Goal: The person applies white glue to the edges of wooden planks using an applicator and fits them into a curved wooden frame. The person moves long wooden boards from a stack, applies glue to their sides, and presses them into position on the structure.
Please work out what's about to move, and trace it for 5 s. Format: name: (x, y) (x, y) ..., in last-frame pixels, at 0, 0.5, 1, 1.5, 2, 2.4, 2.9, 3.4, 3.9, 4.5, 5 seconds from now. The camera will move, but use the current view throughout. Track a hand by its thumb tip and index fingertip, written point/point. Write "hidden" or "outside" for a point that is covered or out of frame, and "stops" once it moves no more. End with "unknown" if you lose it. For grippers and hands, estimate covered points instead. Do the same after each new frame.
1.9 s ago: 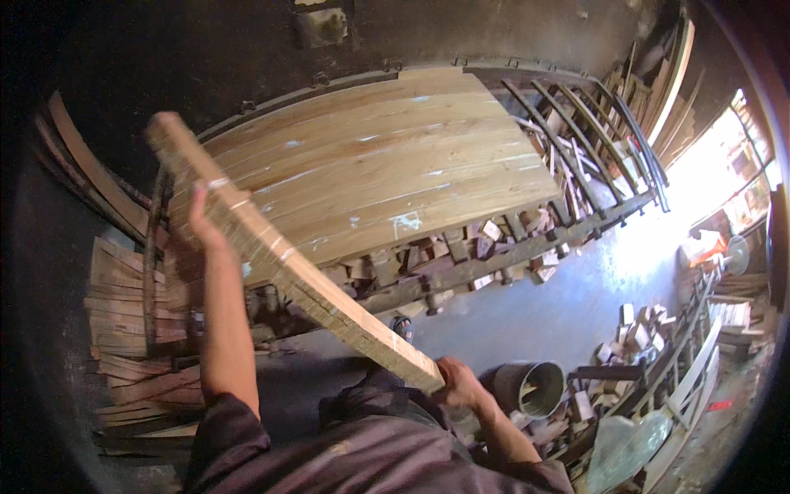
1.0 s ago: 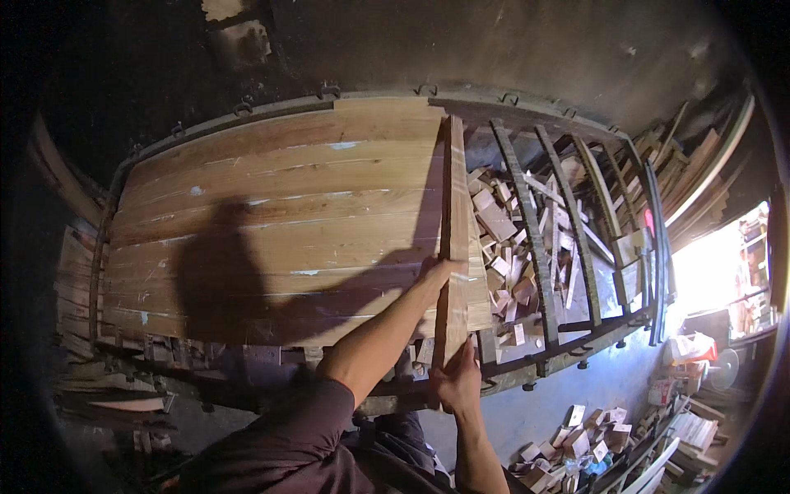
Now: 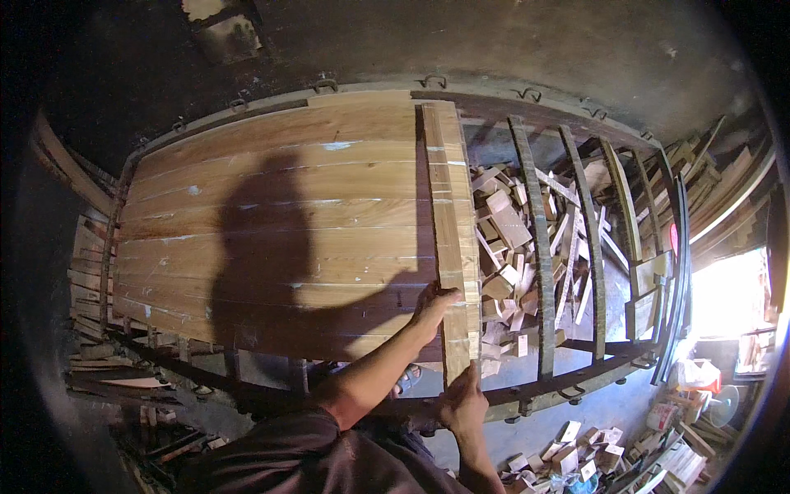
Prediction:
long wooden beam with white glue marks: (451, 235) (442, 215) (441, 214) (428, 271) (432, 278) (485, 224) stops
rough wooden beam with dark holes: hidden hidden hidden hidden hidden hidden hidden (121, 331) (121, 331) (127, 341) (155, 387)
left hand: (458, 295)/(452, 284) (454, 273)/(428, 244) (459, 257)/(433, 225) (454, 246)/(428, 211) (463, 273)/(432, 240) (374, 394)/(363, 364) (207, 436)/(190, 425) (165, 445)/(160, 442) (105, 394)/(103, 391) (95, 353)/(94, 354) (133, 392)/(140, 389)
right hand: (444, 396)/(478, 361) (443, 357)/(453, 325) (446, 360)/(453, 332) (408, 371)/(422, 345) (413, 422)/(420, 399) (454, 397)/(461, 380) (280, 419)/(274, 403) (199, 418)/(190, 410) (136, 397)/(133, 389) (109, 372)/(118, 375) (107, 393)/(118, 395)

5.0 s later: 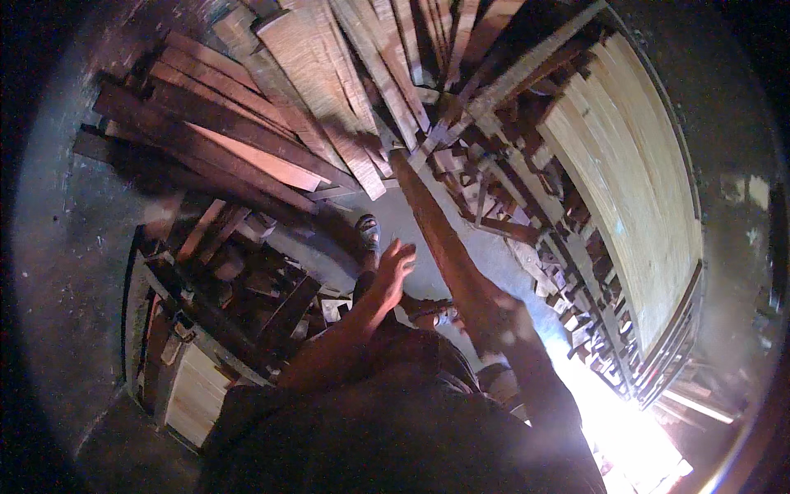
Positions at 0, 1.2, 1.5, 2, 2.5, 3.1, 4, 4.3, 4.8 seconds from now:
rough wooden beam with dark holes: (454, 259) (649, 293) (667, 281) (654, 288) (657, 268) (651, 256) (653, 254) (658, 263) (663, 272)
thin wooden strip: (698, 236) (698, 236) (698, 236) (698, 236) (698, 236) (698, 236) (697, 250) (701, 310) hidden
left hand: (409, 253)/(408, 245) (678, 317)/(672, 312) (691, 291)/(686, 286) (668, 303)/(664, 299) (670, 278)/(668, 261) (671, 273)/(678, 262) (664, 272)/(670, 259) (670, 273)/(679, 263) (668, 276)/(677, 264)
right hand: (496, 298)/(467, 288) (614, 404)/(630, 389) (653, 363)/(665, 353) (637, 368)/(648, 359) (641, 352)/(657, 342) (679, 280)/(683, 275) (697, 252)/(700, 252) (687, 313)/(694, 313) (637, 342)/(647, 335)

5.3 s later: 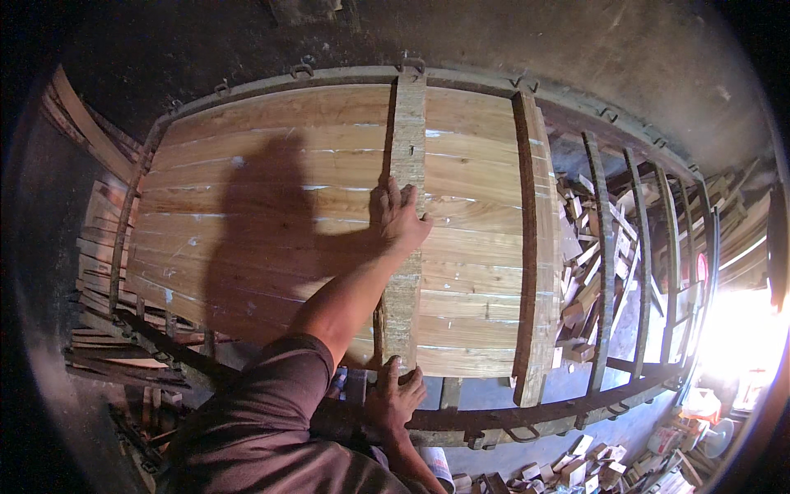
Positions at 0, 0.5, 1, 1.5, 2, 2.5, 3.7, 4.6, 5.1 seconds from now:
rough wooden beam with dark holes: (404, 216) (404, 224) (404, 288) (398, 255) (383, 249) (379, 243) (359, 246) stops
rough-sawn wooden beam: hidden hidden hidden hidden hidden hidden (94, 346) (92, 330) (103, 380)
left hand: (427, 217)/(411, 187) (420, 222)/(405, 193) (235, 386)/(225, 370) (197, 461)/(192, 452) (228, 468)/(227, 463) (232, 452)/(232, 448) (143, 394)/(143, 391) (93, 315)/(91, 314) (121, 394)/(123, 385)
right hand: (380, 384)/(396, 359) (383, 385)/(401, 355) (464, 427)/(476, 415) (392, 373)/(412, 357) (384, 378)/(405, 364) (374, 383)/(399, 364) (151, 354)/(145, 342) (126, 384)/(129, 379) (117, 385)/(121, 385)

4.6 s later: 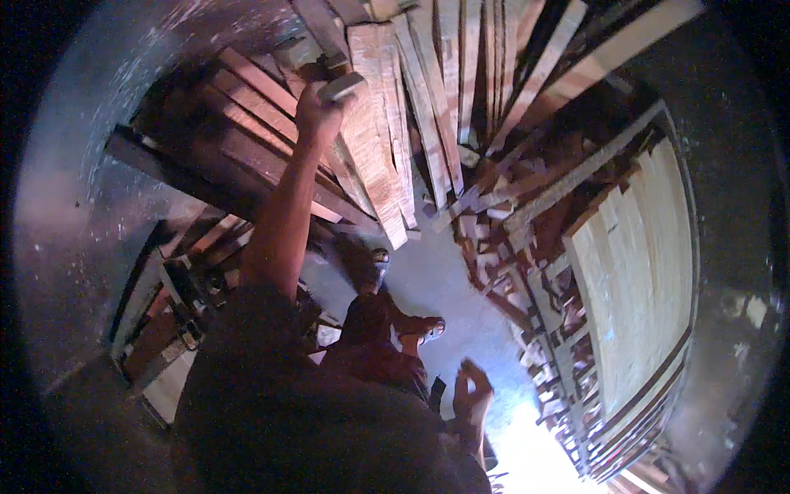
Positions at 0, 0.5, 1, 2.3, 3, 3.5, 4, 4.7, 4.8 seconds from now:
rough-sawn wooden beam: (343, 142) (450, 377) (512, 465) (650, 367) (649, 352) stops
left hand: (354, 99)/(342, 88) (405, 371)/(406, 344) (477, 373)/(484, 366) (625, 377)/(636, 349) (616, 375)/(631, 350) (616, 399)/(632, 382) (483, 377)/(473, 364) (366, 260)/(344, 239) (348, 205)/(329, 186)
right hand: (463, 375)/(467, 362) (433, 369)/(422, 356) outside (595, 413)/(613, 413) (584, 398)/(606, 397) (584, 392)/(603, 392) (586, 377)/(602, 374) (553, 347)/(567, 333) (553, 357)/(567, 345)

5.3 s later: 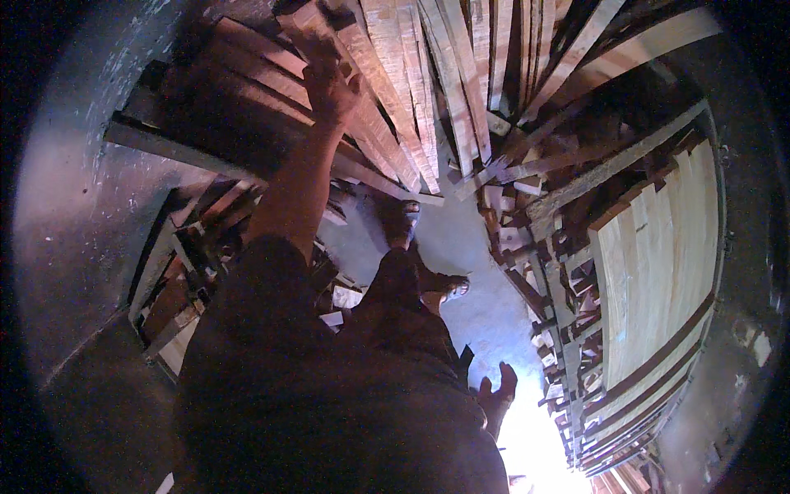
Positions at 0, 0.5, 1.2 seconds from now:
rough-sawn wooden beam: (352, 105) (420, 247) (632, 333)
left hand: (357, 75)/(339, 60) (450, 293)/(448, 240) unknown
right hand: (487, 382)/(503, 366) (454, 336)/(480, 308) (504, 391)/(531, 389)

